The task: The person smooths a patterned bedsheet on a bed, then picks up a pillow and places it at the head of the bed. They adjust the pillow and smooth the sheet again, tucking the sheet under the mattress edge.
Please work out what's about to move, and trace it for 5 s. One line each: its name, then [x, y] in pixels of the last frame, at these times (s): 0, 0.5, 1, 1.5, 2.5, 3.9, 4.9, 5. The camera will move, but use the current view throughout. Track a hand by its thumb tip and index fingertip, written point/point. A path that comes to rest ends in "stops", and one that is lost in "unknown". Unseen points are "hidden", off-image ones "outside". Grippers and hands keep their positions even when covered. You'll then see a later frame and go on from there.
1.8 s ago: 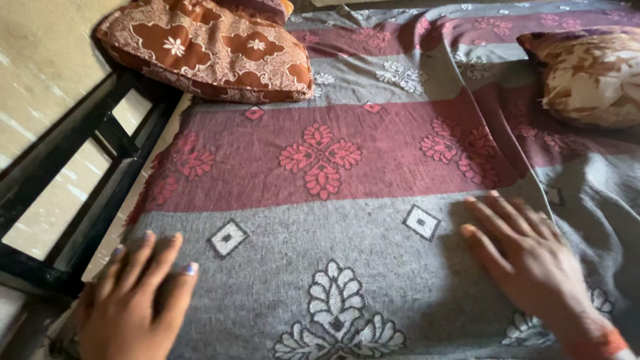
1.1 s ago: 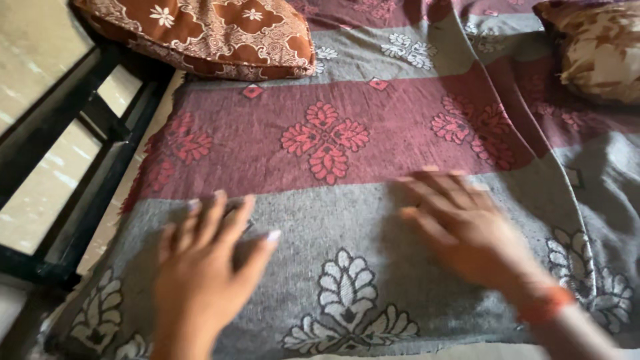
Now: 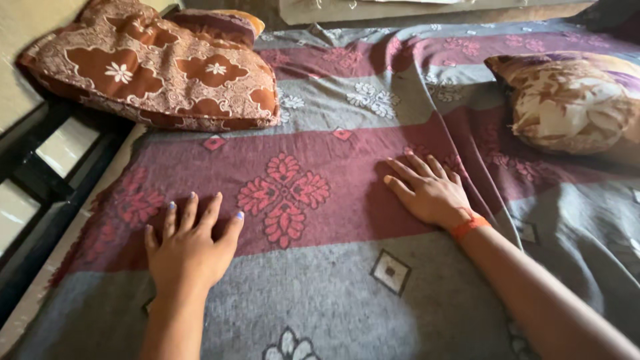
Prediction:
orange and purple patchwork pillow: [578, 102] [578, 102] [578, 102] [578, 102] [578, 102] [622, 65] [558, 94] [572, 87]
left hand: [238, 220]/[214, 194] [231, 225]/[204, 196] [408, 162]/[386, 146] [411, 162]/[390, 147] [427, 169]/[396, 145] [413, 160]/[380, 146] [399, 118]/[400, 134] [400, 120]/[400, 133]
right hand: [390, 187]/[392, 161] [401, 174]/[407, 150] [407, 174]/[400, 153] [421, 168]/[413, 153] [457, 147]/[464, 137] [577, 62]/[590, 46] [527, 119]/[536, 142] [526, 124]/[520, 153]

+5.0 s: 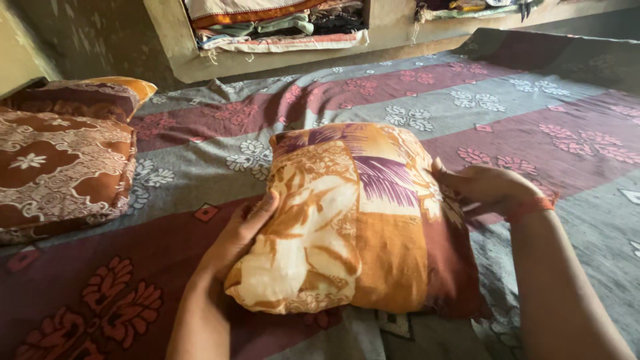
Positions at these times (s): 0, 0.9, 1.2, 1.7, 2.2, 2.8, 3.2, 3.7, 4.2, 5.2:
orange and purple patchwork pillow: [358, 218] [290, 257] [266, 261] [266, 252] [261, 258] [268, 276] [273, 262] [266, 273] [269, 263] [278, 264]
left hand: [274, 196]/[290, 203] [202, 230]/[177, 223] [198, 225]/[175, 229] [183, 239]/[194, 224] [193, 241]/[188, 224] [201, 240]/[183, 220] [191, 227]/[182, 216] [187, 235]/[182, 207] [199, 245]/[177, 212] [196, 239]/[186, 230]
right hand: [438, 169]/[441, 199] [366, 177]/[370, 166] [299, 273]/[297, 251] [306, 257]/[300, 245] [284, 268]/[279, 248] [193, 318]/[177, 292] [202, 279]/[199, 272] [219, 269]/[215, 264] [284, 301]/[291, 251] [412, 237]/[410, 227]

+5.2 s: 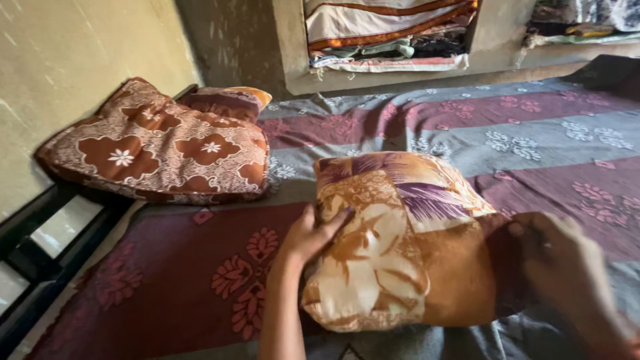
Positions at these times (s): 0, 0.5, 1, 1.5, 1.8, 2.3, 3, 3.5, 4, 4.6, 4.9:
orange and purple patchwork pillow: [405, 240] [403, 244] [404, 241] [398, 244] [402, 252] [403, 249] [405, 246] [411, 250] [393, 249] [402, 248] [398, 242]
left hand: [348, 213]/[324, 208] [353, 208]/[328, 201] [359, 207]/[341, 197] [343, 204]/[314, 207] [350, 209]/[354, 209] [330, 210]/[338, 218] [338, 207]/[329, 183] [350, 209]/[345, 189] [350, 209]/[345, 190] [344, 208]/[342, 194] [363, 204]/[353, 189]
right hand: [523, 233]/[521, 226] [501, 233]/[502, 212] [438, 210]/[437, 200] [442, 217]/[435, 210] [449, 221]/[444, 212] [355, 213]/[344, 188] [367, 203]/[361, 197] [362, 194]/[363, 193] [377, 183]/[381, 174] [378, 181]/[381, 181] [334, 180]/[342, 174]

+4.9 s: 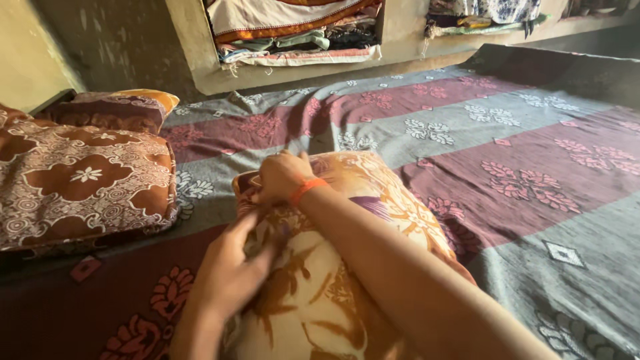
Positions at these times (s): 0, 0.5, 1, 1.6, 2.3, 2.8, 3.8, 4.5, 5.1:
orange and purple patchwork pillow: [335, 258] [341, 254] [332, 256] [336, 255] [324, 253] [332, 261] [346, 268] [353, 263] [337, 248]
left hand: [283, 229]/[273, 208] [301, 229]/[257, 199] [302, 227]/[255, 196] [309, 233]/[253, 195] [339, 244]/[298, 194] [330, 248]/[296, 202] [350, 234]/[364, 223] [355, 160]/[346, 158] [364, 167]/[367, 156]
right hand: [257, 194]/[267, 185] [269, 185]/[271, 179] [331, 166]/[353, 167] [350, 158]/[353, 159] [374, 203]/[384, 197] [384, 188]/[381, 189] [410, 183]/[398, 186] [404, 181]/[381, 192] [409, 171]/[386, 183]

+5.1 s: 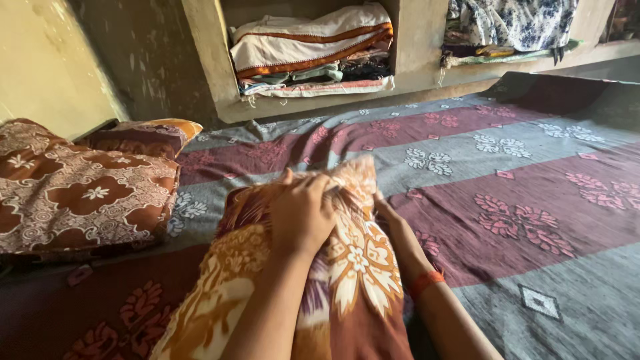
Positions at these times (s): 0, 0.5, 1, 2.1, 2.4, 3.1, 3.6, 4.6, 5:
orange and purple patchwork pillow: [300, 270] [296, 271] [300, 268] [297, 254] [296, 264] [302, 262] [298, 278] [293, 287] [288, 284]
left hand: [325, 194]/[330, 183] [317, 178]/[305, 180] [283, 189]/[283, 186] [235, 188]/[231, 175] [269, 188]/[251, 198] [317, 189]/[320, 191] [323, 225]/[310, 200] [245, 252]/[243, 250] [340, 268]/[318, 222]
right hand: [379, 199]/[362, 209] [372, 214]/[360, 218] [371, 213]/[358, 217] [370, 213]/[359, 222] [370, 214]/[358, 226] [372, 205]/[349, 220] [368, 217]/[351, 216] [366, 219]/[347, 219] [363, 212]/[344, 219]

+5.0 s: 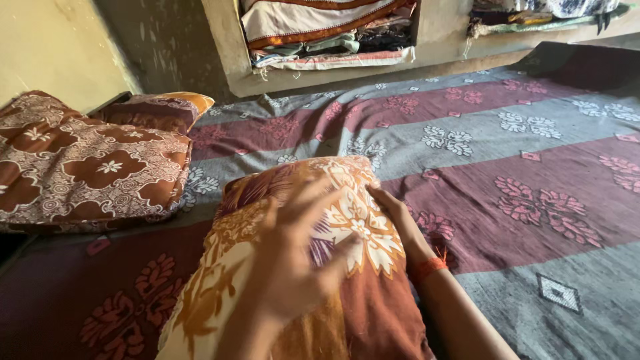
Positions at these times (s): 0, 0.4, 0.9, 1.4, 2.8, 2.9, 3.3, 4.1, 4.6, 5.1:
orange and purple patchwork pillow: [298, 260] [296, 263] [307, 257] [321, 272] [203, 147] [237, 181] [285, 242] [291, 245] [281, 244] [288, 248]
left hand: [355, 245]/[332, 198] [354, 257]/[363, 245] [372, 231]/[361, 221] [275, 216]/[238, 200] [272, 108]/[270, 90] [289, 146]/[281, 146] [357, 260]/[358, 240] [263, 252]/[266, 236] [263, 232]/[263, 227] [346, 212]/[319, 170]
right hand: [376, 191]/[355, 198] [381, 205]/[366, 197] [392, 205]/[375, 202] [369, 209]/[357, 210] [331, 241]/[327, 231] [352, 228]/[344, 225] [410, 214]/[405, 213] [341, 207]/[331, 196] [373, 191]/[376, 184] [371, 196]/[374, 184]

